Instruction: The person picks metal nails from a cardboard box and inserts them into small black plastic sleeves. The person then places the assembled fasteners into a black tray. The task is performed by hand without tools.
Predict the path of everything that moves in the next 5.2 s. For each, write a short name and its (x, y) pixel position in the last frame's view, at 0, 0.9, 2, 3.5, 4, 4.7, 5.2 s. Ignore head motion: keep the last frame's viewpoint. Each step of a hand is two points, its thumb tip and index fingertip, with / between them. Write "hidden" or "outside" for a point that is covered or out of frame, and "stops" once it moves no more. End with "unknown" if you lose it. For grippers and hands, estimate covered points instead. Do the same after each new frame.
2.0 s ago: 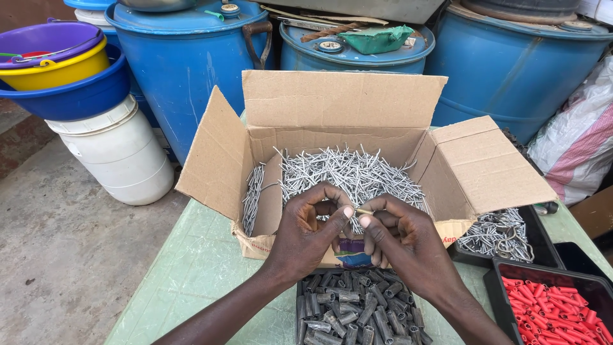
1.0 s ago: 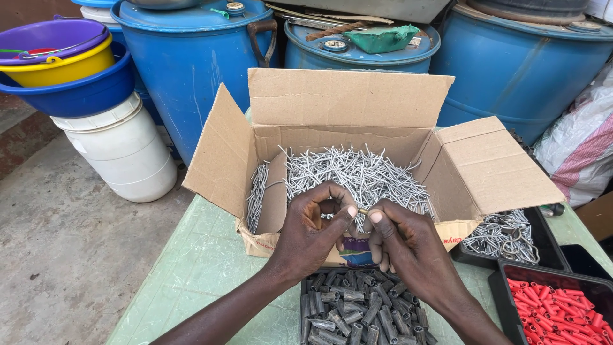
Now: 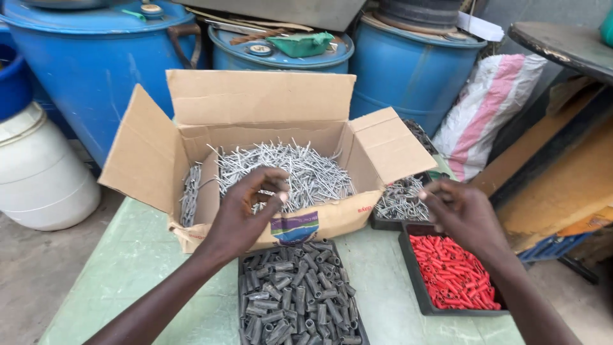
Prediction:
open cardboard box of nails: (271, 176) (277, 165) (273, 175) stops
left hand: (283, 195)/(289, 178) (304, 238)/(303, 238) (310, 191)/(316, 175) (338, 236)/(341, 219) (338, 238)/(338, 217) (341, 241)/(340, 220) (343, 242)/(343, 219)
right hand: (421, 197)/(421, 205) (329, 195)/(334, 191) (323, 197)/(329, 190) (340, 198)/(335, 202) (333, 185)/(341, 180) (329, 174)/(332, 175) (324, 168)/(309, 171)

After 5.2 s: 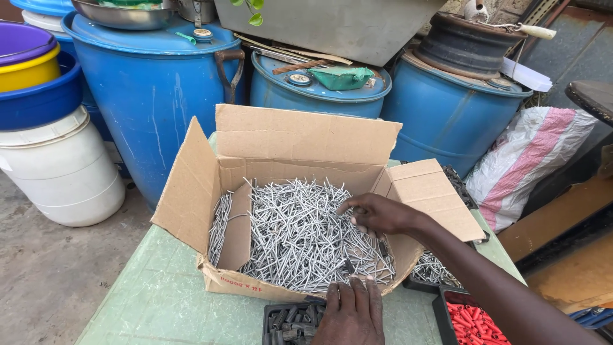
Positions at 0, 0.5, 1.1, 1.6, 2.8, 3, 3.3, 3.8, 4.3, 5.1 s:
open cardboard box of nails: (306, 218) (305, 218) (306, 218) (305, 216) (320, 237) stops
handful of black plastic sleeves: hidden hidden (373, 203) hidden (368, 287) (338, 314) (311, 335) hidden hidden hidden
left hand: (371, 306)/(372, 279) (369, 308)/(371, 280) (369, 305)/(371, 278) (373, 307)/(372, 277) (282, 310)/(315, 307) outside/(294, 322) outside/(287, 314) outside/(282, 308) outside/(281, 299) outside/(271, 327)
right hand: (355, 218)/(338, 218) (387, 243)/(385, 243) (373, 196)/(364, 192) (351, 263)/(370, 262) (357, 249)/(351, 279) (323, 262)/(312, 299) (314, 277)/(292, 320) (346, 292)/(316, 326) outside (358, 337)/(335, 331)

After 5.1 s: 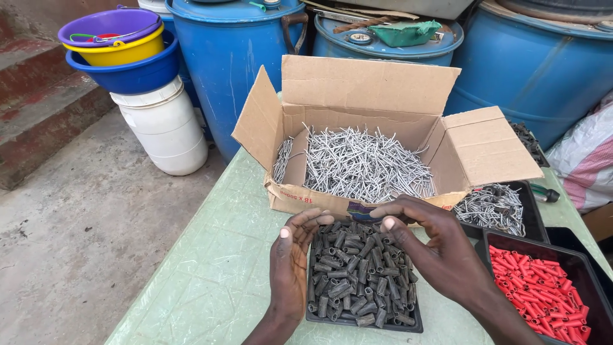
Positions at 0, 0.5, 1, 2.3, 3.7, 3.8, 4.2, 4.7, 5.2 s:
open cardboard box of nails: (364, 159) (364, 159) (356, 145) stops
left hand: (283, 230)/(319, 212) (328, 181)/(342, 166) (332, 206)/(328, 206) stops
right hand: (386, 221)/(368, 218) (377, 171)/(364, 146) (340, 184)/(324, 135) (437, 179)/(428, 180) (383, 144)/(377, 128) (374, 167)/(356, 144) (382, 169)/(386, 155) (376, 154)/(375, 155) (383, 162)/(387, 167)

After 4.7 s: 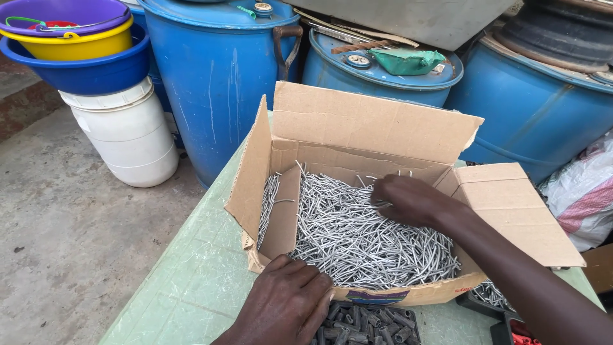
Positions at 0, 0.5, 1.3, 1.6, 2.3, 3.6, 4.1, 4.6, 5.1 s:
open cardboard box of nails: (361, 211) (362, 211) (363, 209) (363, 209) (364, 210) (363, 211) (362, 211) (373, 223) (394, 240)
left hand: (330, 295)/(323, 296) (332, 296)/(326, 294) (331, 295)/(323, 293) (331, 295)/(325, 293) (330, 295)/(325, 291) (330, 294)/(323, 294) (332, 290)/(325, 291) (330, 291)/(339, 270) outside/(303, 320)
right hand: (379, 209)/(377, 209) (391, 228)/(394, 230) (370, 200)/(367, 205) (378, 170)/(374, 184) (315, 257)/(325, 215) (361, 210)/(353, 207) (373, 191)/(380, 195) (408, 332)/(412, 336) outside

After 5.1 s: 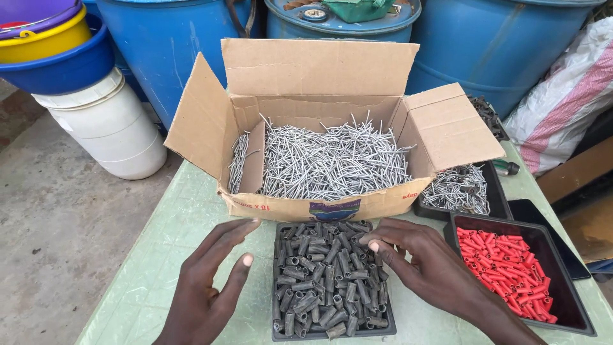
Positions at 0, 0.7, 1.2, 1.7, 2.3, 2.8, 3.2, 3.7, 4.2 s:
open cardboard box of nails: (320, 149) (320, 149) (324, 142) (316, 140) (318, 142) (318, 141) (306, 141) stops
left hand: (249, 256)/(258, 223) (280, 185)/(293, 151) (246, 161)/(255, 134) (234, 158)/(242, 140) (236, 158)/(248, 134) (234, 157)/(248, 138) (224, 148)/(246, 128) (228, 150)/(247, 128) (228, 152)/(246, 129)
right hand: (371, 247)/(359, 240) (365, 165)/(352, 150) (270, 152)/(256, 136) (278, 170)/(260, 150) (344, 137)/(341, 127) (311, 121)/(301, 100) (290, 138)/(280, 141) (284, 135)/(280, 137) (283, 134)/(282, 136)

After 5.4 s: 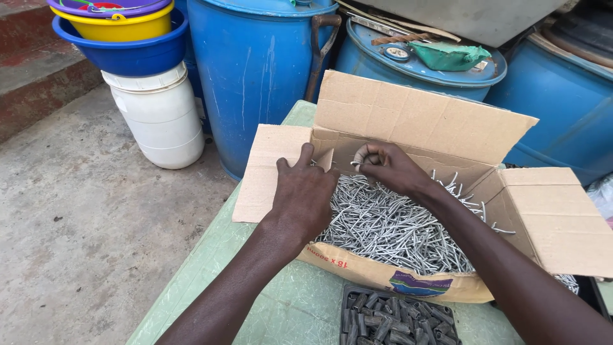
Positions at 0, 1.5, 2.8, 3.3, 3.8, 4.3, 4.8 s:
open cardboard box of nails: (407, 200) (406, 205) (425, 217) stops
long silver wire piece: hidden hidden (517, 197) (520, 195) (520, 207) (532, 210) (558, 200)
left hand: (316, 197)/(337, 175) (321, 206)/(331, 184) (393, 220)/(396, 188) (481, 202)/(470, 220) (513, 208)/(498, 218) (522, 218)/(521, 217) (541, 213)/(533, 219)
right hand: (359, 171)/(353, 168) outside/(439, 330) (512, 210)/(498, 203) (541, 221)/(580, 181) (529, 210)/(523, 221) (543, 210)/(526, 228) (568, 213)/(543, 205)

